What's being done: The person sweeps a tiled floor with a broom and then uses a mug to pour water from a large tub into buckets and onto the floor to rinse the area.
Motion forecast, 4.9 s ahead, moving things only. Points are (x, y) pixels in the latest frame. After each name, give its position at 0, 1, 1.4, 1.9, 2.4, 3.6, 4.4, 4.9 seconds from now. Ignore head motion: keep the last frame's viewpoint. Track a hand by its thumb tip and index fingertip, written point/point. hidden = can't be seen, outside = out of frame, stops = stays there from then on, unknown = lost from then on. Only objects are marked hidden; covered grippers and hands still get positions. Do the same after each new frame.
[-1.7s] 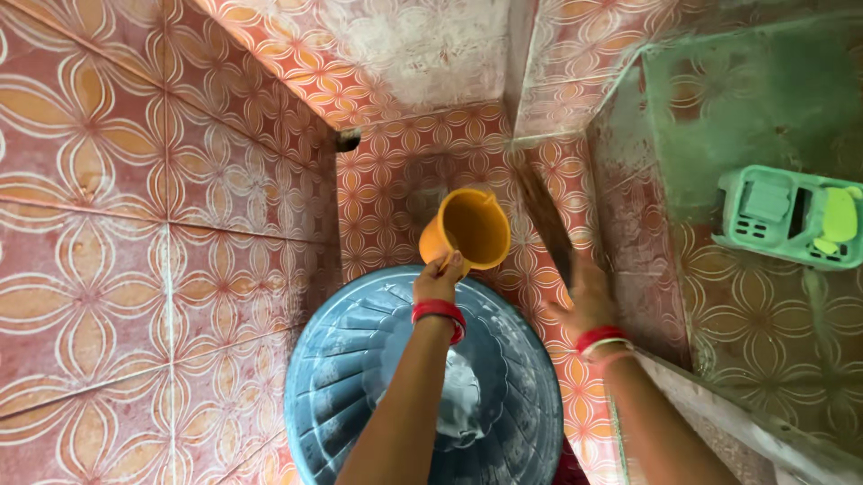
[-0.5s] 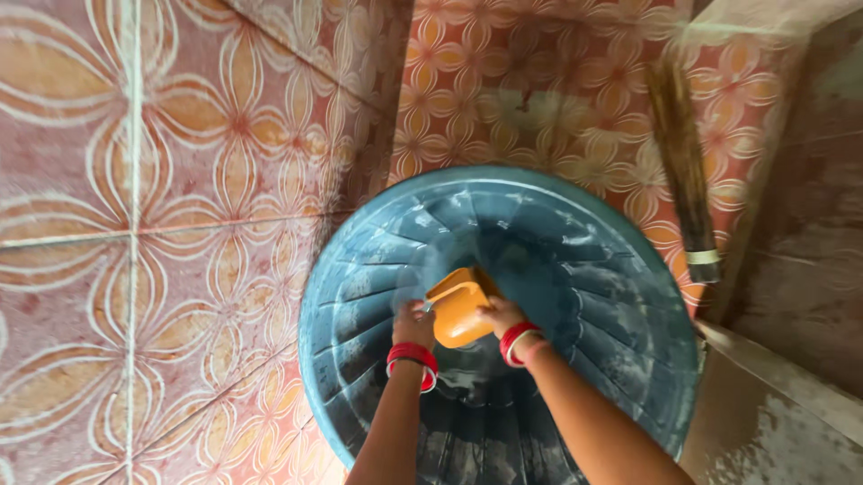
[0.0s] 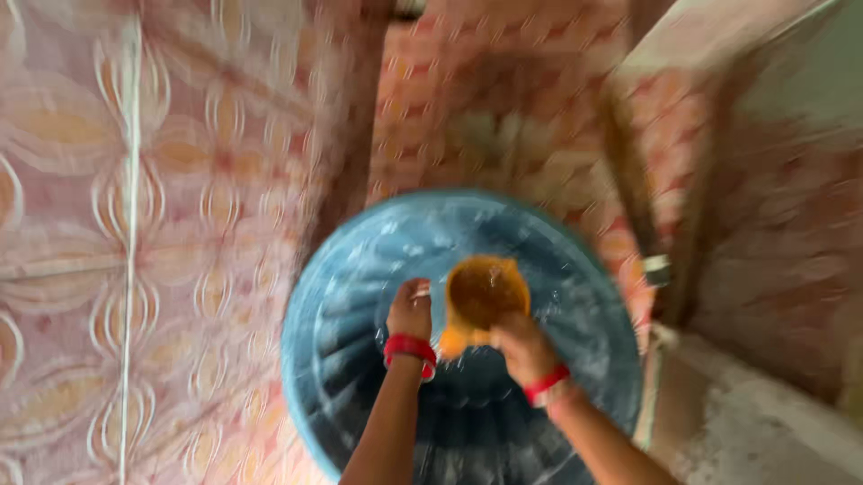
orange plastic mug: (483, 302) (794, 304) (752, 91) (582, 361) (497, 341) (514, 291) stops
brown stick broom: (630, 175) (630, 175) (630, 175) (630, 175) (630, 175) (632, 183) (535, 205) (450, 172)
left hand: (422, 295)/(424, 283) (571, 207)/(571, 192) (535, 122)/(537, 112) (467, 213)/(471, 199) (438, 345)/(441, 336) (536, 200)/(529, 156) (541, 204)/(523, 144) (536, 202)/(515, 138)
right hand: (503, 338)/(495, 333) (735, 353)/(744, 333) (844, 8)/(833, 4) (587, 299)/(591, 290) (500, 365)/(493, 348) (623, 258)/(651, 239) (549, 244)/(555, 218) (518, 202)/(515, 180)

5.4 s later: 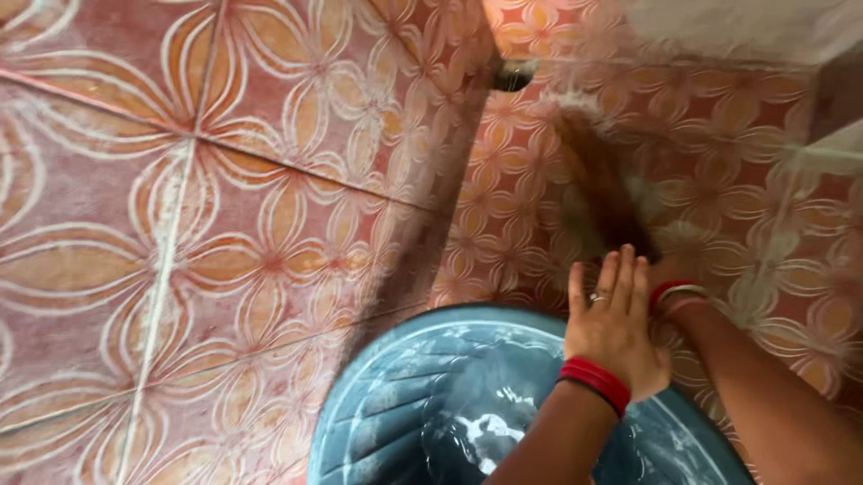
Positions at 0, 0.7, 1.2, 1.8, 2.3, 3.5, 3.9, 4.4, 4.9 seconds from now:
brown stick broom: (603, 189) (566, 232) (737, 212) (681, 228) (760, 326) (759, 410) stops
left hand: (659, 345)/(634, 257) (651, 349)/(630, 256) (651, 340)/(628, 246) (657, 349)/(633, 256) (652, 346)/(629, 253) outside outside outside/(302, 474) outside
right hand: (628, 287)/(635, 273) (626, 279)/(659, 265) (683, 281)/(705, 308) (670, 316)/(692, 325) (731, 410)/(757, 430) outside outside outside outside

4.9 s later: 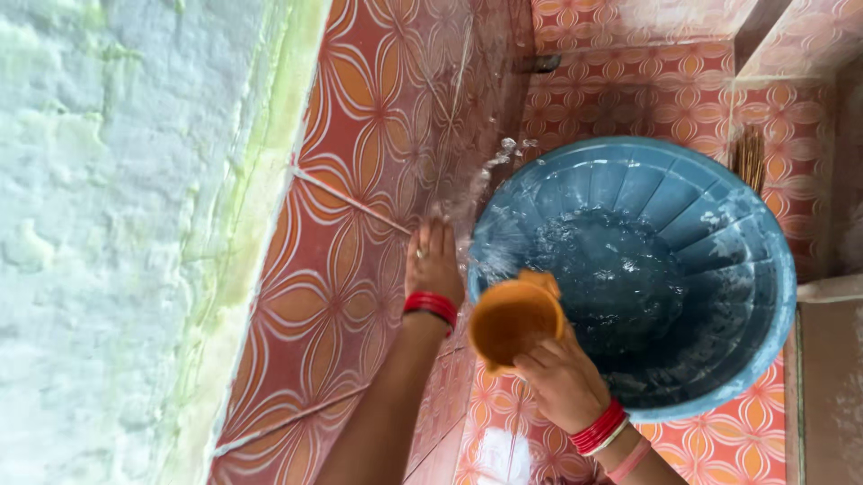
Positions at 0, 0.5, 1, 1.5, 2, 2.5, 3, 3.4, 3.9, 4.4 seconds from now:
orange plastic mug: (518, 322) (468, 420) (636, 368) (598, 304) (570, 291) (708, 438) outside (665, 461) outside (627, 451)
large blue plastic tub: (631, 276) (631, 276) (631, 276) (631, 276) (631, 276) (631, 276) (605, 271) (617, 261) (616, 276) (624, 272)
left hand: (452, 265)/(444, 223) (406, 367)/(409, 325) (536, 386)/(524, 337) (557, 354)/(538, 316) (560, 356)/(537, 317) (572, 415)/(578, 368) (583, 391)/(599, 375) (596, 381)/(616, 365) (581, 401)/(597, 373) (534, 355)/(512, 325)
right hand: (531, 375)/(519, 363) (463, 465)/(457, 459) (640, 410)/(626, 396) (583, 321)/(583, 320) (571, 316)/(566, 310) outside/(705, 482) outside outside outside (644, 424)/(641, 423)

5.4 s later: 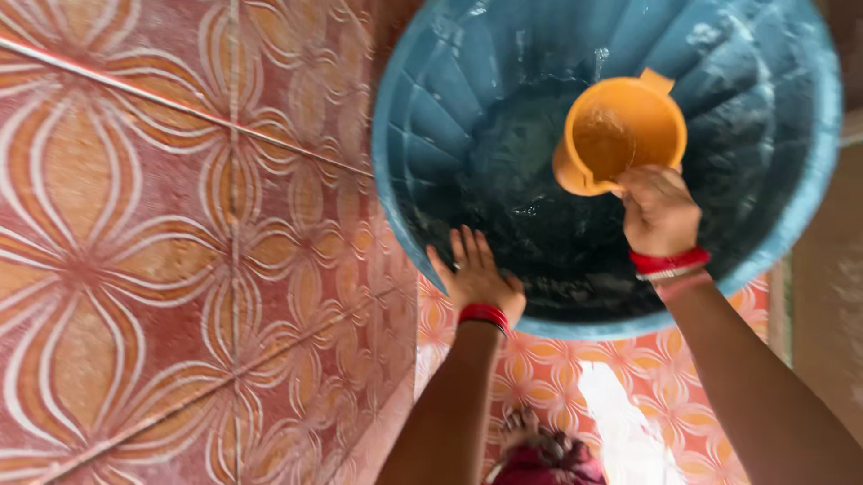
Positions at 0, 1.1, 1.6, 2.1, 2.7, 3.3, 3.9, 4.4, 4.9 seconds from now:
orange plastic mug: (620, 135) (662, 383) (653, 327) (646, 351) stops
large blue plastic tub: (593, 155) (595, 130) (568, 160) (580, 148) (580, 148) (580, 148) (570, 171) (578, 219) (567, 309)
left hand: (509, 274)/(475, 229) (577, 288)/(588, 270) (560, 328)/(574, 305) (635, 387)/(651, 320) outside outside/(614, 444) (506, 315)/(518, 293) (527, 366)/(533, 350) (534, 453)/(539, 437)
right hand: (629, 187)/(621, 178) (636, 340)/(633, 336) (634, 350)/(621, 338) (647, 407)/(662, 374) outside outside (584, 329)/(582, 299) (585, 366)/(580, 356) (597, 450)/(588, 437)

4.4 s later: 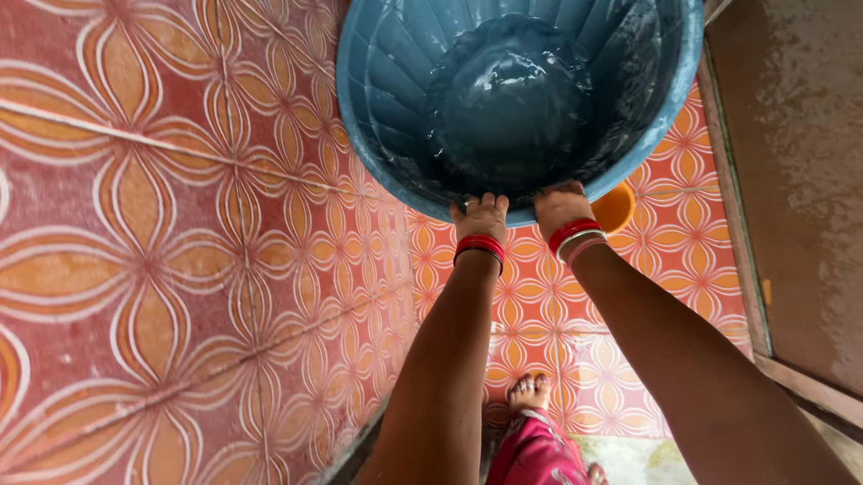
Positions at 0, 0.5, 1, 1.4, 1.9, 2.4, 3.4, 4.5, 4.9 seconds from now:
large blue plastic tub: (516, 84) (521, 161) (540, 230) (553, 299) (554, 327) (554, 335) (600, 388) (601, 382) (607, 385)
left hand: (496, 219)/(500, 207) (514, 294)/(517, 282) (530, 387)/(533, 372) (526, 466)/(531, 447) outside (447, 437)/(390, 440) outside (434, 380)/(407, 342) (440, 380)/(416, 334)
right hand: (544, 207)/(541, 204) (568, 280)/(560, 274) (584, 382)/(578, 377) (581, 461)/(580, 445) outside/(573, 476) outside/(728, 467) outside outside outside

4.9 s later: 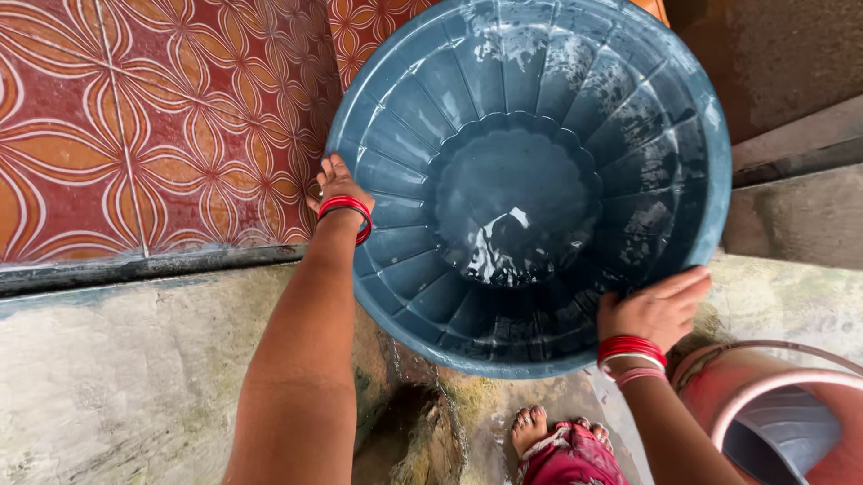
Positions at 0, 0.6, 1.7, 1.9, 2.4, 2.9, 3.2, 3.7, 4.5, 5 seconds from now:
large blue plastic tub: (526, 182) (524, 190) (503, 192) stops
dark grey plastic mug: (779, 434) (779, 434) (752, 416) (780, 467) (805, 449) (480, 207) (478, 204) (506, 201) (800, 437) outside
left hand: (361, 201)/(329, 153) (456, 238)/(425, 191) (711, 460)/(721, 434) (720, 448)/(748, 427) (472, 315)/(460, 282) (452, 314)/(425, 276) (447, 318)/(422, 277) (448, 318)/(425, 279) (608, 326)/(621, 267) outside/(802, 469)
right hand: (611, 293)/(712, 270) (644, 292)/(724, 276) (777, 447)/(774, 441) (749, 437)/(781, 435) (862, 477)/outside (496, 215)/(518, 210) (479, 219)/(514, 198) (527, 223)/(540, 214) outside outside

